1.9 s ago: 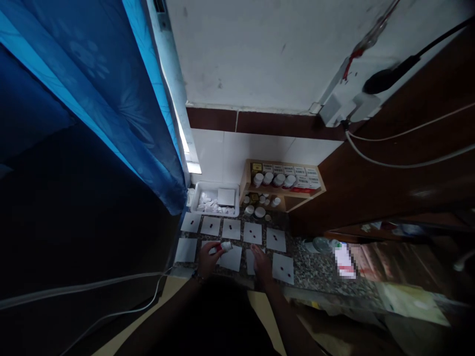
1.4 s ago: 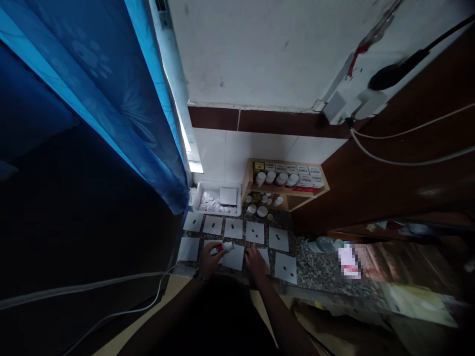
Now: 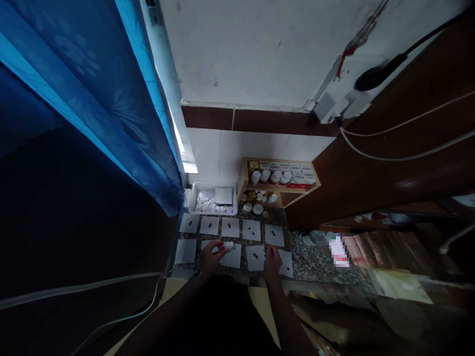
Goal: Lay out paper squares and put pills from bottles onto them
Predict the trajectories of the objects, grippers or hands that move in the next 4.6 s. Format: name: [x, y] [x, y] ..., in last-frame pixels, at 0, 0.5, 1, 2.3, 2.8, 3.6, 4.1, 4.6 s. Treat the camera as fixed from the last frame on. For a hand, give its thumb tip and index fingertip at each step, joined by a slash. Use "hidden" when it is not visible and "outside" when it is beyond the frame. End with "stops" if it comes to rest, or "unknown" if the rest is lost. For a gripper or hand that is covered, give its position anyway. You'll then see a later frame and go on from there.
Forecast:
small white pill bottle with red label: [227, 246] [236, 254] [229, 251] [221, 251] [213, 247] [211, 243] stops
left hand: [227, 250]/[224, 245] [233, 259]/[239, 256] [226, 255]/[227, 248] [220, 257]/[221, 248] [214, 252]/[213, 246] [212, 247]/[211, 241] stops
right hand: [264, 246]/[260, 245] [241, 240]/[234, 246] [238, 240]/[232, 244] [232, 251]/[232, 250] [232, 253]/[227, 250] [235, 254]/[229, 250] stops

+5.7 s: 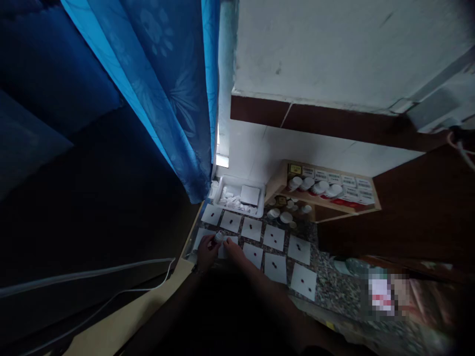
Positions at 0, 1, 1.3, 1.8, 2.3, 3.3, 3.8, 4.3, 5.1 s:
small white pill bottle with red label: [217, 238] [220, 239] [221, 240] [231, 246] [238, 249] [239, 247] [241, 248] [227, 241] [211, 236]
left hand: [220, 243]/[218, 237] [221, 245]/[220, 238] [222, 246]/[221, 239] [231, 253]/[231, 244] [234, 254]/[239, 245] [236, 252]/[243, 246] [236, 252]/[242, 243] [225, 247]/[225, 238] [212, 242]/[211, 234]
right hand: [226, 250]/[222, 247] [243, 270]/[241, 267] [250, 261]/[248, 260] [245, 241]/[242, 240] [250, 235]/[244, 239] [244, 237]/[241, 240] [244, 238]/[242, 241] [236, 241]/[236, 240] [230, 242]/[225, 240]

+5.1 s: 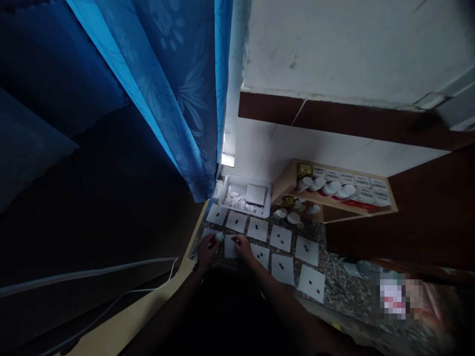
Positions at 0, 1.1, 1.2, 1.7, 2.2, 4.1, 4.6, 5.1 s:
small white pill bottle with red label: [217, 237] [247, 249] [247, 246] [243, 246] [224, 241] [217, 234] [247, 240] [250, 244]
left hand: [219, 243]/[217, 235] [243, 252]/[247, 248] [242, 251]/[246, 246] [240, 253]/[241, 245] [224, 248]/[220, 240] [219, 239]/[215, 234] [248, 246]/[245, 238] [249, 249]/[246, 241]
right hand: [236, 243]/[232, 240] [254, 239]/[246, 242] [255, 239]/[247, 241] [252, 241]/[247, 242] [231, 244]/[230, 245] [256, 257]/[251, 253] [310, 259]/[308, 253] unknown

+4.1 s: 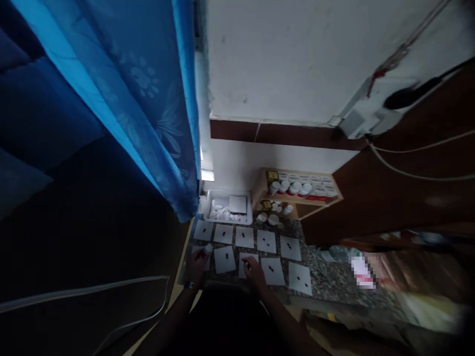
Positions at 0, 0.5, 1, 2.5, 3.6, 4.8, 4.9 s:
small white pill bottle with red label: [207, 250] [237, 249] [239, 253] [244, 262] [248, 262] [252, 244] [256, 229]
small white bottle cap: [281, 225] [281, 225] hidden [251, 261] [254, 262] [255, 243] [258, 230]
left hand: [209, 254]/[205, 250] [238, 255]/[235, 248] [240, 258]/[236, 251] [243, 269]/[244, 260] [246, 270]/[245, 261] [247, 261]/[245, 249] [241, 260]/[241, 251]
right hand: [247, 265]/[242, 262] [294, 256]/[292, 251] unknown

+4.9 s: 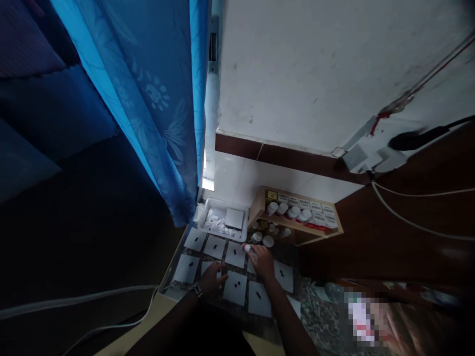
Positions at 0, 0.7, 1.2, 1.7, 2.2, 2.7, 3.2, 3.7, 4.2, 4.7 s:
larger white pill bottle with green label: hidden hidden hidden [248, 259] [229, 269] [228, 276] [227, 280] [225, 276] [224, 280] [226, 283]
round bottle cap with yellow lining: hidden hidden hidden [259, 256] [238, 266] [233, 270] [234, 276] [231, 274] [230, 279] [232, 283]
left hand: [226, 277]/[227, 267] [209, 277]/[211, 270] [214, 279]/[214, 274] [220, 271]/[224, 273] [231, 282]/[229, 264] [229, 288]/[229, 271] [226, 293]/[230, 276] [223, 291]/[227, 273] [224, 295]/[228, 276] [223, 297]/[229, 277]
right hand: [250, 254]/[248, 248] [256, 237]/[253, 232] [259, 239]/[256, 235] [256, 247]/[257, 257] [237, 261]/[237, 261] [233, 269]/[232, 265] [230, 279]/[230, 270] [228, 279]/[228, 268] [234, 289]/[226, 278] [233, 288]/[230, 283]

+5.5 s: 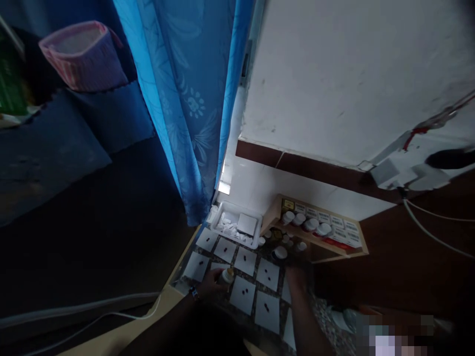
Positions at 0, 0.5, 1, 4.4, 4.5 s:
larger white pill bottle with green label: [226, 276] [226, 280] [227, 286] [186, 243] [186, 243]
round bottle cap with yellow lining: [272, 272] [287, 265] stops
left hand: [228, 292]/[229, 275] [226, 295]/[227, 273] [222, 296]/[228, 278] [187, 248]/[187, 239] [187, 248]/[187, 239]

